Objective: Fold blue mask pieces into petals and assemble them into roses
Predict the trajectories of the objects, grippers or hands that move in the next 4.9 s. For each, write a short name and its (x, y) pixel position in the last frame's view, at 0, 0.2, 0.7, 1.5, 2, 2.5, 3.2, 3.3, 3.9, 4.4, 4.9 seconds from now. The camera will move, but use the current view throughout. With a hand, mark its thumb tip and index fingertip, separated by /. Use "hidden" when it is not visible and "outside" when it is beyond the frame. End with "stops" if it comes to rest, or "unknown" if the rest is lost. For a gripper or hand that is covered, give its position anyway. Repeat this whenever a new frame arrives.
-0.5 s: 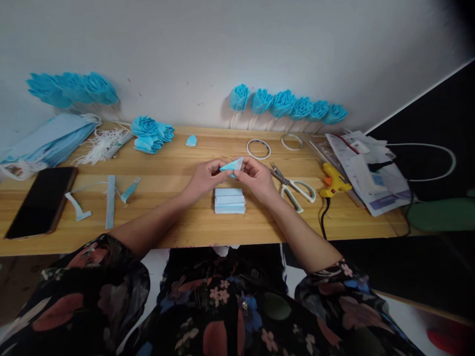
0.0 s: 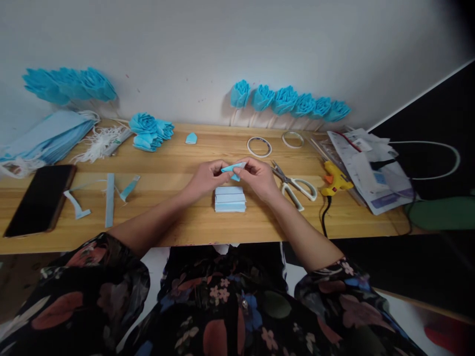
left hand: (234, 174)/(229, 176) (234, 173)/(228, 176) (234, 174)/(229, 176) (236, 169)/(230, 175) (233, 169)/(228, 173) (233, 169)/(227, 174) (230, 163)/(226, 172) (229, 162)/(226, 172) (232, 171)/(227, 173) stops
right hand: (233, 169)/(233, 169) (234, 170)/(233, 168) (238, 168)/(231, 166) (239, 170)/(227, 167) (244, 159)/(234, 172) (239, 164)/(240, 174) (235, 170)/(241, 177) (235, 169)/(242, 177) (240, 165)/(240, 173) (283, 169)/(278, 167) (281, 166)/(278, 169)

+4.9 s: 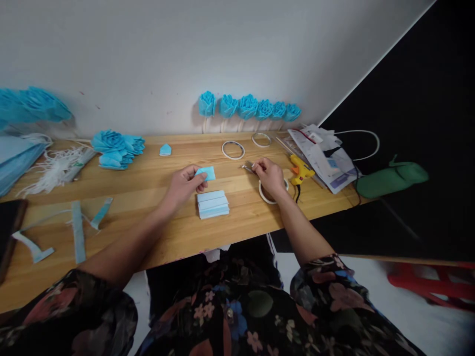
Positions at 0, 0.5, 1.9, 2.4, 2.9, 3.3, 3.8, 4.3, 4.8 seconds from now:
right hand: (255, 165)/(253, 168) (226, 166)/(221, 169) (217, 176)/(211, 175) (221, 171)/(210, 163) (220, 171)/(215, 171) (218, 174)/(211, 175) (216, 175)/(208, 176) (223, 167)/(213, 156) (212, 177)/(205, 163)

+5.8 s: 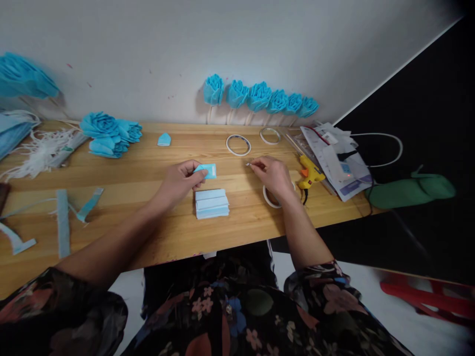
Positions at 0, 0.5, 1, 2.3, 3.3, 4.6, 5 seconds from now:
small blue mask piece: (208, 171) (209, 172) (208, 172) (207, 171) (211, 167) (206, 162) (220, 164)
left hand: (208, 172)/(202, 177) (209, 172)/(203, 178) (212, 171)/(204, 178) (207, 169)/(204, 176) (216, 175)/(212, 177) (206, 167)/(201, 173) (220, 169)/(216, 175)
right hand: (253, 167)/(250, 166) (258, 157)/(255, 161) (218, 173)/(210, 172) (217, 176)/(208, 175) (216, 170)/(214, 150) (261, 158)/(255, 154) (248, 168)/(246, 168)

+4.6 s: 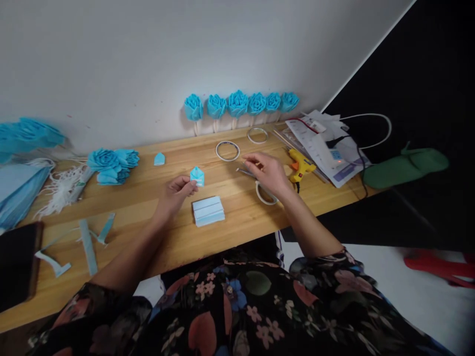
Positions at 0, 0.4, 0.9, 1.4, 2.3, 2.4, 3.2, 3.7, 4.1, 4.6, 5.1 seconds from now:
small blue mask piece: (197, 176) (208, 177) (208, 177) (206, 177) (211, 180) (210, 181) (210, 181) (209, 181) (208, 180) (211, 181) (207, 182)
left hand: (197, 182)/(195, 186) (209, 182)/(206, 187) (208, 181)/(207, 184) (206, 180)/(206, 185) (209, 184)/(208, 190) (209, 184)/(209, 190) (209, 183)/(209, 188) (207, 182)/(209, 187) (205, 180)/(207, 186) (209, 182)/(208, 188) (212, 185)/(205, 191)
right hand: (246, 163)/(241, 160) (239, 172)/(238, 172) (242, 166)/(241, 168) (222, 174)/(216, 174) (221, 178)/(215, 179) (221, 178)/(214, 180) (221, 180)/(211, 180) (219, 181)/(210, 180) (222, 176)/(212, 169) (213, 183)/(209, 166) (213, 182)/(207, 169)

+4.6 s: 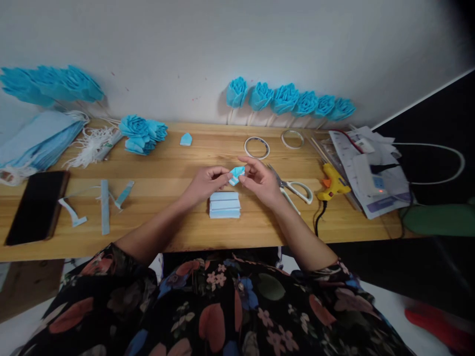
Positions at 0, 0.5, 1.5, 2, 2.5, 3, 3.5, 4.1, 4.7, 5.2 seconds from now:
small blue mask piece: (237, 175) (232, 175) (233, 176) (237, 174) (235, 175) (233, 166) stops
left hand: (235, 175)/(231, 181) (236, 180)/(226, 183) (235, 183)/(227, 186) (234, 177)/(229, 180) (232, 177)/(228, 180) (229, 169)/(226, 172) (226, 172)/(223, 175) (228, 174)/(223, 177) stops
right hand: (238, 178)/(237, 158) (239, 177)/(235, 161) (238, 177)/(234, 162) (241, 172)/(238, 159) (235, 161)/(230, 154) (232, 170)/(231, 153) (234, 172)/(230, 154) (230, 176)/(226, 160) (231, 173)/(229, 157) (230, 177)/(226, 161)

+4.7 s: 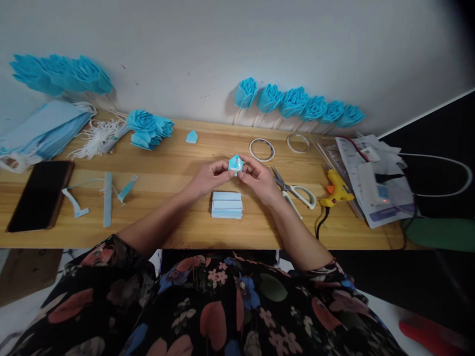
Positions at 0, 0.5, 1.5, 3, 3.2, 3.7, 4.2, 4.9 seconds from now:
small blue mask piece: (235, 165) (235, 168) (236, 168) (235, 170) (231, 176) stops

